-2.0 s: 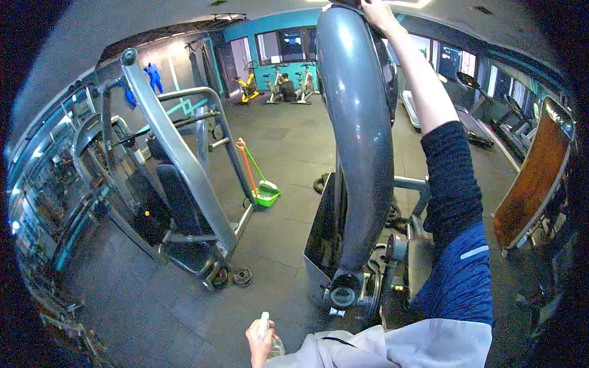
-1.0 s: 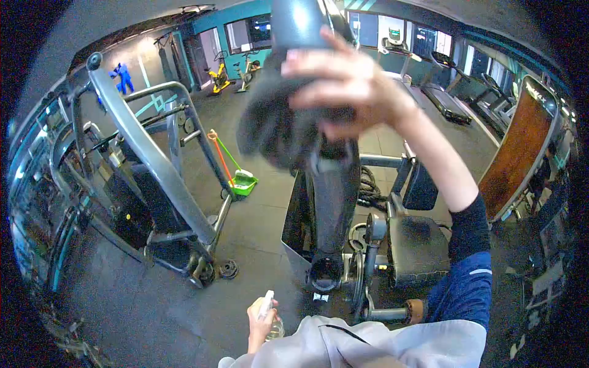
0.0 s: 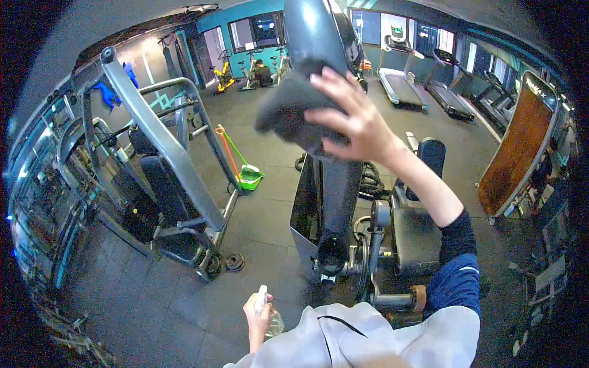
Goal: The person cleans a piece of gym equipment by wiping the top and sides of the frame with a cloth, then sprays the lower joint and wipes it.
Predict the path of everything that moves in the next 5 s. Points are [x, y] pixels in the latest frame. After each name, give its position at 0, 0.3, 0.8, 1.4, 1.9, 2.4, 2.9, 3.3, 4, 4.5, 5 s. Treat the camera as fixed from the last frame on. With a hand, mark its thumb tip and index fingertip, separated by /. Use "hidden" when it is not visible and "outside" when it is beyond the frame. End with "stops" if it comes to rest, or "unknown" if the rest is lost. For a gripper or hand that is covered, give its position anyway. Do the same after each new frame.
dark gray cloth: [294, 112] [302, 123] outside [316, 133] [284, 30] [282, 1] [309, 159] [283, 63] [291, 9] [310, 163] outside
clear spray bottle with white nozzle: [267, 311] [264, 320] [261, 324] [270, 304] [271, 306] [269, 310] [274, 306] [269, 308] [261, 312] [272, 300] [270, 309]
left hand: [267, 305]/[269, 297] [264, 312]/[266, 306] [260, 318]/[261, 311] [272, 298]/[273, 292] [272, 299]/[274, 294] [270, 305]/[271, 299] [277, 302]/[279, 296] [272, 302]/[273, 297] [262, 304]/[263, 301] [273, 294]/[274, 288] [271, 304]/[272, 299]
right hand: [326, 136]/[315, 117] [335, 133]/[318, 113] outside [339, 157]/[338, 138] [317, 34]/[302, 16] outside [336, 170]/[331, 163] [316, 62]/[299, 40] [309, 16]/[301, 1] [339, 163]/[339, 159] outside

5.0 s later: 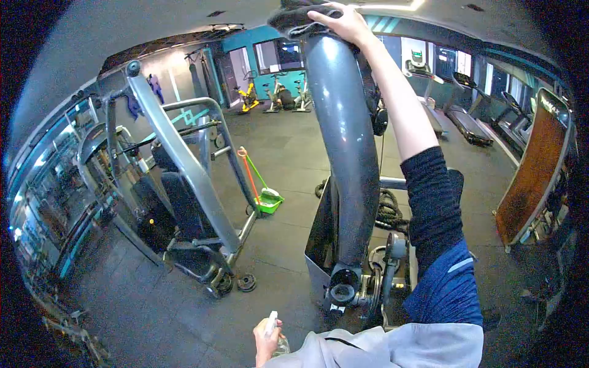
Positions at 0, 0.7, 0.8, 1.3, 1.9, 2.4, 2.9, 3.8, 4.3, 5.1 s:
dark gray cloth: [299, 18] [337, 184] [352, 216] [422, 277] [421, 274] [381, 176] [367, 241] [367, 248] [356, 165] [363, 215]
clear spray bottle with white nozzle: [275, 333] [280, 335] [285, 329] [335, 277] [339, 291] [304, 325] [283, 326] [286, 326] [285, 331] [277, 327]
left hand: [277, 329]/[279, 324] [284, 331]/[287, 325] [289, 323]/[293, 317] [341, 274]/[341, 266] [345, 290]/[345, 284] [306, 320]/[311, 313] [287, 322]/[290, 313] [291, 323]/[295, 316] [288, 328]/[293, 321] [280, 326]/[285, 318]
right hand: [307, 15]/[315, 11] [351, 207]/[356, 194] [360, 234]/[370, 222] [431, 297]/[425, 291] [429, 295]/[422, 288] [354, 203]/[395, 165] [339, 254]/[354, 240] [341, 259]/[358, 243] [326, 149]/[359, 110] [336, 228]/[352, 206]

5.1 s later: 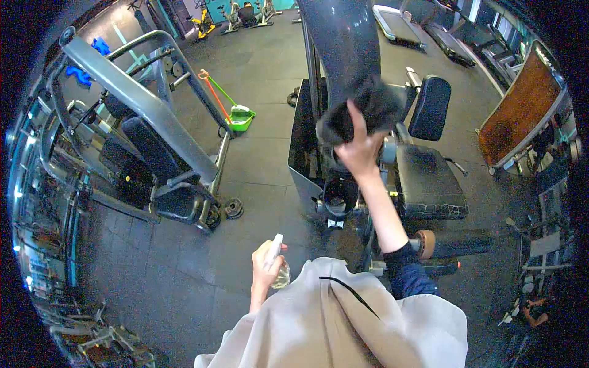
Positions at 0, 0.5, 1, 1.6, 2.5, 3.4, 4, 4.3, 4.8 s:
dark gray cloth: [361, 112] [356, 47] [354, 140] [345, 34] [347, 40] [353, 81] [350, 106] [350, 149] [315, 61]
right hand: [326, 130]/[348, 100] [326, 58]/[374, 15] [329, 162]/[336, 132] [315, 53]/[356, 5] [320, 35]/outside [328, 96]/[336, 64] [326, 122]/[343, 99] [328, 159]/[330, 141] [311, 11]/outside

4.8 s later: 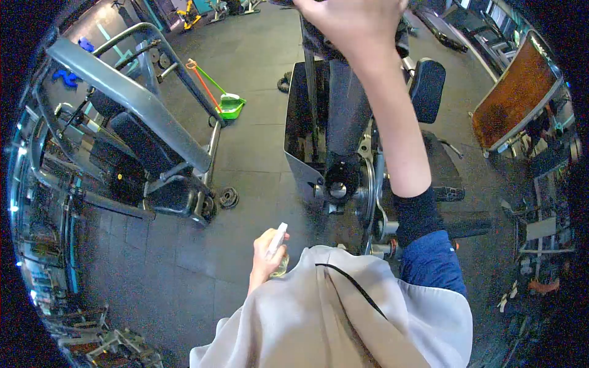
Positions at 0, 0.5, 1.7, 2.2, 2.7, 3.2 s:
dark gray cloth: [322, 39] [354, 135] [353, 126] [361, 15] [360, 100] [363, 77]
clear spray bottle with white nozzle: [278, 248] [281, 244] [287, 238] [281, 243] stops
left hand: [282, 247]/[285, 238] [285, 243]/[288, 233] [290, 239]/[295, 230] [285, 244]/[290, 234] stops
right hand: outside [326, 143]/[339, 124] [323, 138]/[328, 117] [330, 40]/outside [326, 112]/[341, 90] [327, 93]/[346, 63]

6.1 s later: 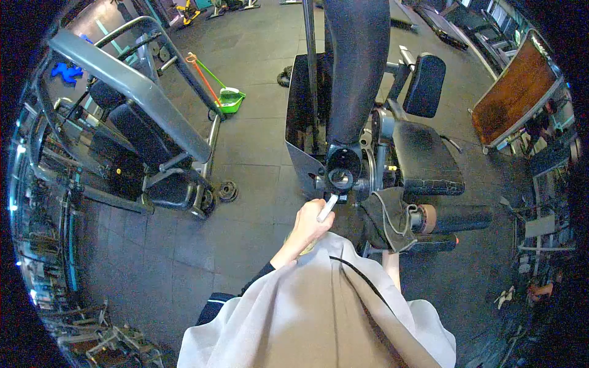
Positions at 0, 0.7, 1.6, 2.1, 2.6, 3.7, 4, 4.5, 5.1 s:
dark gray cloth: hidden hidden hidden hidden hidden [356, 176] [352, 168] [354, 163] [354, 169]
clear spray bottle with white nozzle: [322, 216] [338, 196] [316, 218] [311, 215] [321, 218] [302, 224] [304, 221] stops
left hand: [331, 214]/[324, 214] [344, 196]/[339, 193] [324, 213]/[317, 213] [319, 208]/[314, 209] [327, 219]/[325, 214] [308, 227]/[310, 218] [309, 222]/[310, 216] stops

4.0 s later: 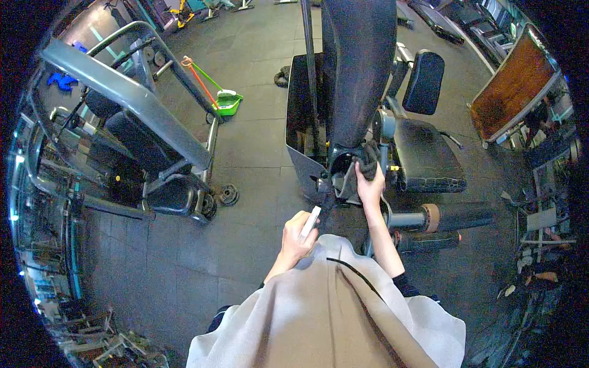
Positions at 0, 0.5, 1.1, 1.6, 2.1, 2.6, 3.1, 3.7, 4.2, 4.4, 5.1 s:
dark gray cloth: [355, 172] [357, 167] [357, 173] [355, 169] [353, 180] [358, 156] [355, 182] [354, 167] [357, 173] [353, 185] [355, 161]
right hand: [358, 166]/[366, 159] [363, 145]/[363, 145] [361, 164]/[366, 159] [359, 161]/[368, 154] [359, 173]/[373, 165] [366, 136]/[369, 132] [354, 191]/[359, 188] [361, 149]/[362, 152] [359, 174]/[361, 170] [358, 191]/[357, 186] [360, 147]/[360, 151]

